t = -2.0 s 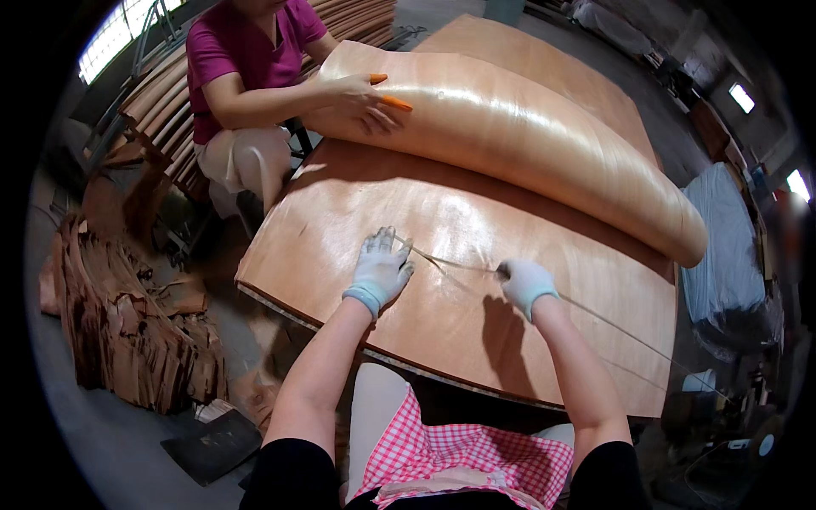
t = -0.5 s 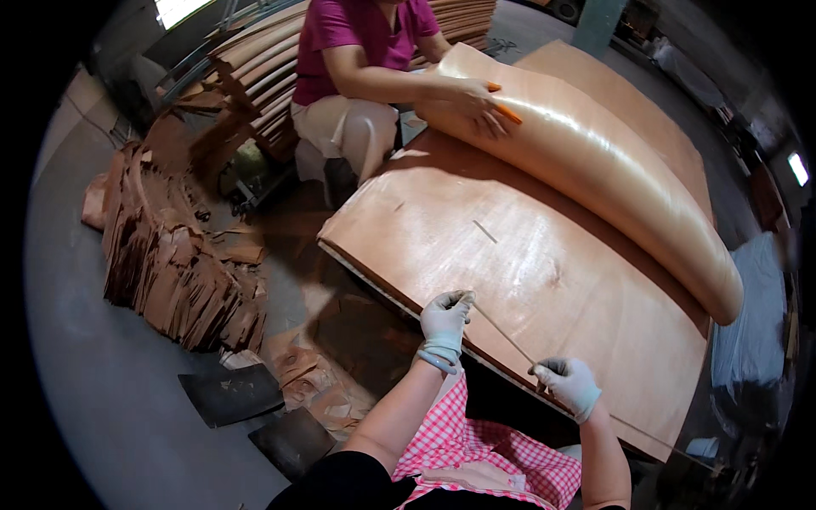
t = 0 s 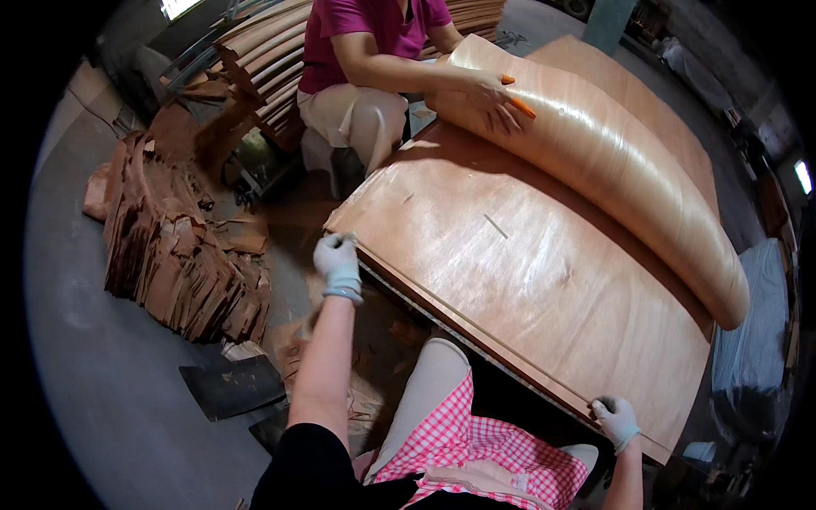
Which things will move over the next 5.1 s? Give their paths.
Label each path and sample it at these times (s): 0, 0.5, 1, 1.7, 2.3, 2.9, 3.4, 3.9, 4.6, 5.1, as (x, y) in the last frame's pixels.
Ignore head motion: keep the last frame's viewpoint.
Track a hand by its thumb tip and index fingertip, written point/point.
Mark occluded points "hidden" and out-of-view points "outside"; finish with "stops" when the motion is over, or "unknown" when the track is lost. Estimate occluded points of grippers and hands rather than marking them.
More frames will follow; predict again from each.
long brown paper tape strip: (469, 324) (463, 327) (485, 344) (624, 437) (657, 456) (671, 475) (638, 472) (628, 471) (654, 423) (672, 358)
left hand: (352, 234)/(346, 239) (345, 225)/(335, 226) (338, 225)/(304, 212) (569, 395)/(585, 355) (551, 385)/(571, 344) (565, 382)/(576, 356) (582, 465)/(589, 454) (564, 450)/(566, 443) (647, 404)/(647, 396) (661, 366)/(668, 346)
right hand: (594, 404)/(591, 408) (591, 414)/(590, 420) (598, 419)/(600, 423) (581, 410)/(584, 413) (657, 458)/(657, 454) (642, 458)/(641, 459) (583, 462)/(586, 457) (571, 450)/(570, 443) (662, 437)/(655, 437) (677, 364)/(671, 366)

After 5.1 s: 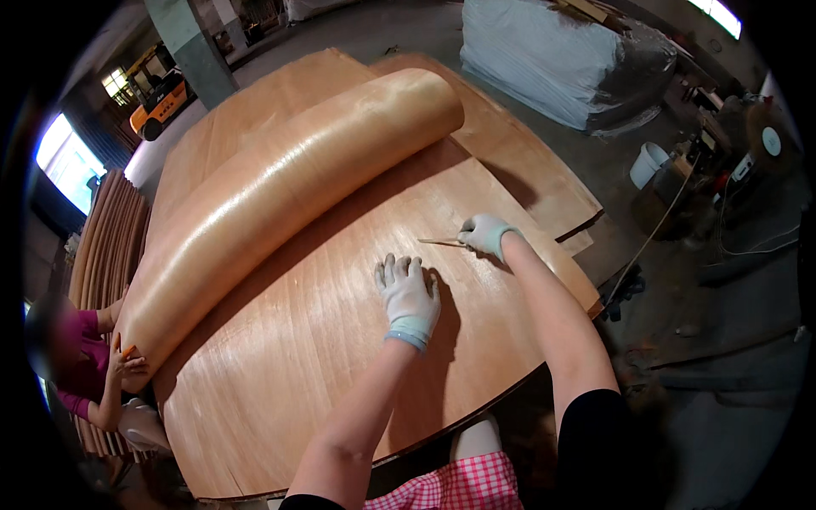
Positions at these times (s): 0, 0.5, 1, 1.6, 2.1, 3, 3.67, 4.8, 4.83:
long brown paper tape strip: (446, 242) (453, 241) (533, 281) (575, 381) (524, 433) (327, 484) (271, 477) (336, 462) (337, 459)
left hand: (431, 281)/(412, 257) (446, 259)/(428, 237) (456, 259)/(446, 239) (477, 340)/(470, 308) (459, 450)/(462, 424) (286, 495)/(281, 495) (205, 483)/(209, 486) (193, 480)/(179, 493) (197, 475)/(180, 485)
right hand: (458, 238)/(460, 244) (465, 240)/(469, 245) (458, 256)/(461, 256) (526, 422)/(530, 421) (481, 456)/(477, 452) (385, 472)/(392, 464) (415, 424)/(427, 420) (413, 432)/(439, 417) (411, 432)/(437, 416)

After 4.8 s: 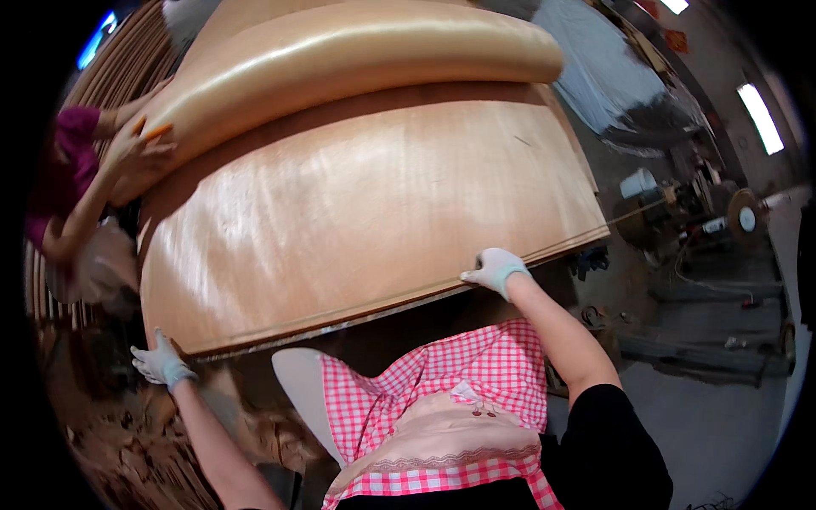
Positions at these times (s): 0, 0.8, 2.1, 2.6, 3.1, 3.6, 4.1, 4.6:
long brown paper tape strip: (383, 297) (580, 235) (545, 298) (522, 310) (417, 317) (374, 324) (364, 342) (307, 327)
left hand: (164, 328)/(136, 344) (409, 288)/(383, 244) (456, 343)/(450, 331) (419, 342)/(417, 336) (367, 331)/(362, 325) (294, 320)/(286, 321) (267, 356)/(266, 361) (178, 349)/(179, 358)
right hand: (464, 278)/(481, 273) (580, 237)/(577, 235) (450, 347)/(443, 343) (415, 344)/(405, 311) (470, 311)/(468, 305) (455, 327)/(454, 321) (466, 321)/(466, 317) (498, 267)/(501, 267)

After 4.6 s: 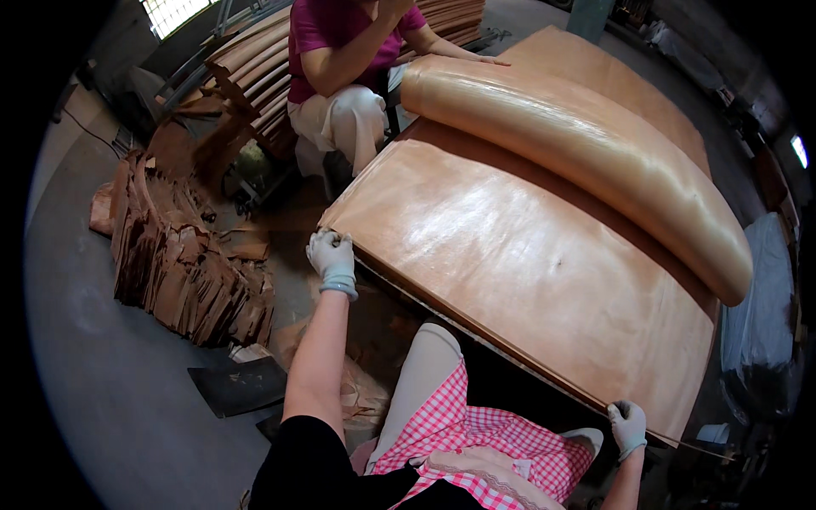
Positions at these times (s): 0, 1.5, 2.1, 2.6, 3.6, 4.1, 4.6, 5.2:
long brown paper tape strip: (474, 331) (550, 375) (625, 420) (667, 439) (668, 468) (666, 446) (609, 438) (473, 325)
left hand: (346, 238)/(339, 243) (356, 219)/(323, 200) (567, 378)/(581, 335) (559, 377)/(576, 334) (564, 382)/(579, 341) (595, 430)/(602, 413) (560, 410)/(562, 403) (346, 227)/(339, 228)
right hand: (611, 409)/(612, 410) (600, 406)/(605, 410) (618, 416)/(616, 414) (667, 441)/(668, 439) (658, 451)/(652, 454) (618, 434)/(620, 429) (566, 415)/(567, 400) (615, 406)/(616, 407)

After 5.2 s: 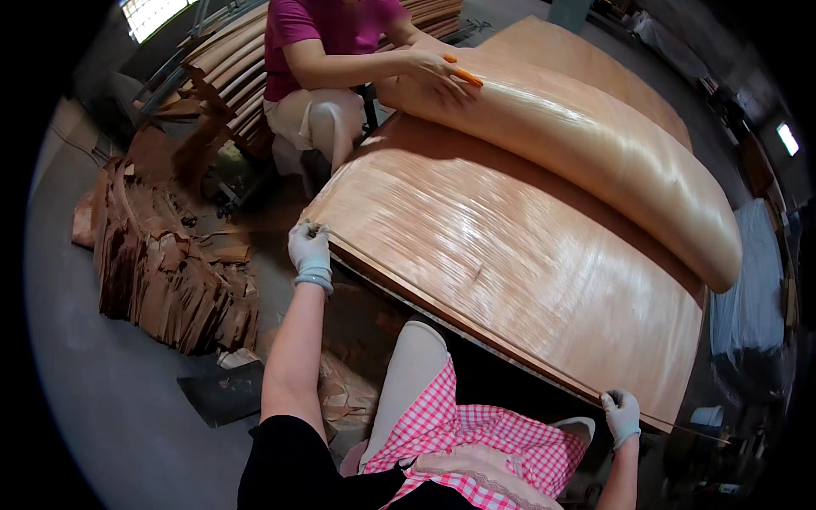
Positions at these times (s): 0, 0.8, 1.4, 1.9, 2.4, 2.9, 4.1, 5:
long brown paper tape strip: (459, 321) (485, 341) (610, 402) (654, 422) (668, 439) (617, 425) (554, 371) (647, 426)
left hand: (325, 226)/(319, 227) (314, 225)/(285, 213) (565, 375)/(575, 332) (546, 367)/(561, 322) (568, 410)/(569, 391) (555, 395)/(554, 393) (402, 248)/(382, 219) (559, 373)/(570, 335)
right hand: (606, 397)/(608, 398) (590, 393)/(598, 397) (588, 391)/(588, 390) (655, 425)/(655, 424) (626, 429)/(625, 429) (572, 416)/(583, 394) (591, 392)/(597, 393) (653, 428)/(652, 427)

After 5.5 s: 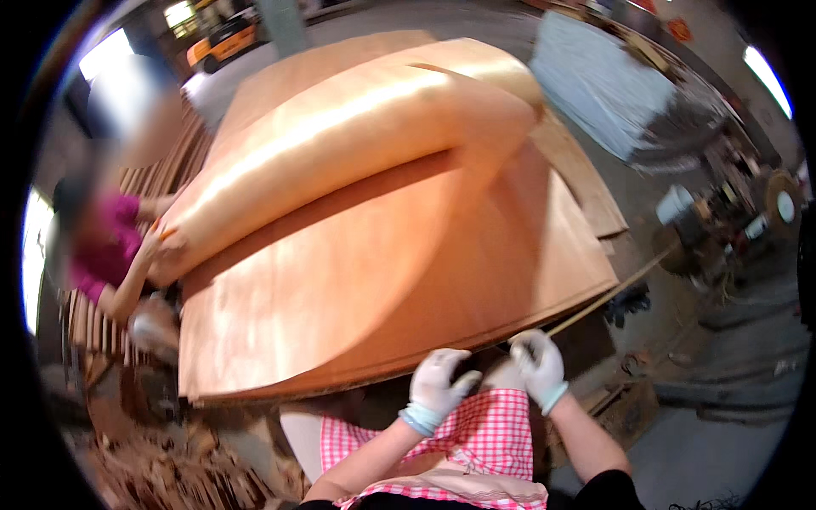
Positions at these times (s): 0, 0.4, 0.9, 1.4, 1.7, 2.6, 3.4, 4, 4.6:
long brown paper tape strip: (587, 311) (480, 365) (320, 380) (358, 372) (468, 340) (648, 279) (543, 352) (520, 349) (519, 355)
left hand: (474, 373)/(464, 355) (399, 392)/(398, 391) (214, 387)/(215, 391) (219, 390)/(214, 394) (349, 351)/(324, 330) (433, 346)/(414, 312) (458, 399)/(454, 391) (442, 380)/(439, 376) (446, 384)/(445, 382)
right hand: (521, 346)/(521, 342) (408, 398)/(408, 372) (508, 324)/(515, 322) (497, 332)/(514, 323) (484, 334)/(499, 326) (615, 286)/(616, 287) (446, 401)/(445, 396) (443, 381)/(439, 367) (449, 387)/(441, 374)

